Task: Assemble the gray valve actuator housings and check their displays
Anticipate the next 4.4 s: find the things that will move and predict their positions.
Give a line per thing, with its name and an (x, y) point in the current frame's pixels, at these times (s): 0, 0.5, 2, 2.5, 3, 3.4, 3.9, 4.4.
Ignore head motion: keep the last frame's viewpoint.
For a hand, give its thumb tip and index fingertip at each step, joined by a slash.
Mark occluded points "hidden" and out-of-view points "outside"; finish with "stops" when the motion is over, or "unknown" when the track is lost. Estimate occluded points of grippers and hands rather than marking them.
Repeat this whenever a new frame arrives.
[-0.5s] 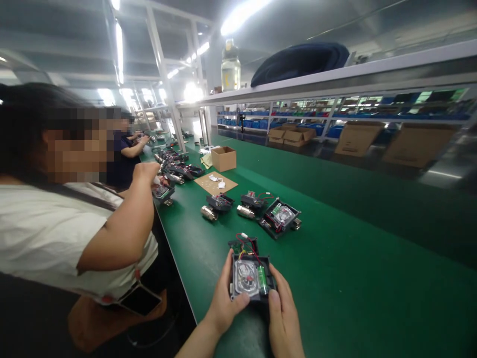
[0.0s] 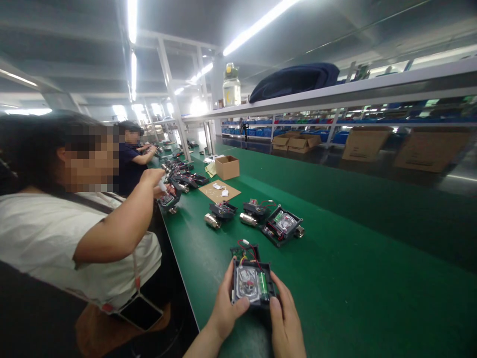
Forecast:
gray valve actuator housing with wired cover: (252, 280) (254, 288) (254, 289) (254, 283) (252, 279) (251, 277) (250, 281) (267, 275)
white glue tube: (175, 192) (175, 192) (175, 192) (175, 192) (175, 192) (172, 249) (196, 247) (242, 269)
left hand: (245, 300)/(237, 257) (251, 316)/(238, 261) (247, 334)/(240, 262) (247, 322)/(239, 258) (237, 311)/(234, 290) (166, 259)/(166, 245) (199, 264)/(196, 248) (258, 280)/(246, 269)

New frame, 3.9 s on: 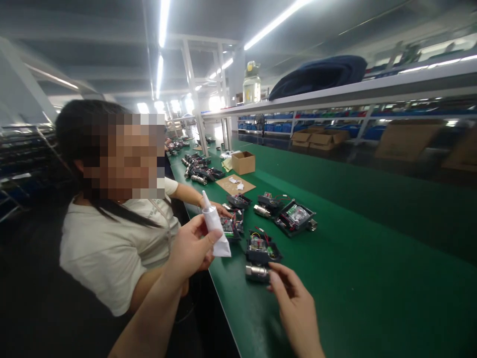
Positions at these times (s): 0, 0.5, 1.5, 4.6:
gray valve actuator housing with wired cover: (262, 255) (275, 245) (275, 245) (284, 287)
white glue tube: (215, 228) (272, 258) (308, 251) (316, 288)
left hand: (223, 231)/(219, 223) (268, 245)/(259, 240) (289, 256)/(277, 246) (283, 322)/(269, 266)
right hand: (271, 273)/(268, 267) (270, 278)/(263, 284) (290, 270)/(283, 271) (328, 297)/(306, 277)

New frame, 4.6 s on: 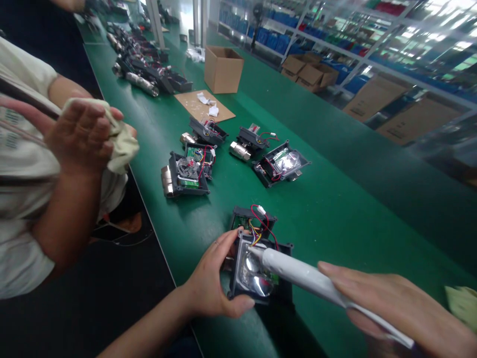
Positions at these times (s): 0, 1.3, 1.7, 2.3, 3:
white glue tube: (317, 283) hidden hidden (341, 290) (318, 255)
left hand: (250, 306)/(240, 230) (251, 308)/(240, 230) (250, 306)/(240, 230) (249, 301)/(239, 228) (244, 292)/(234, 226)

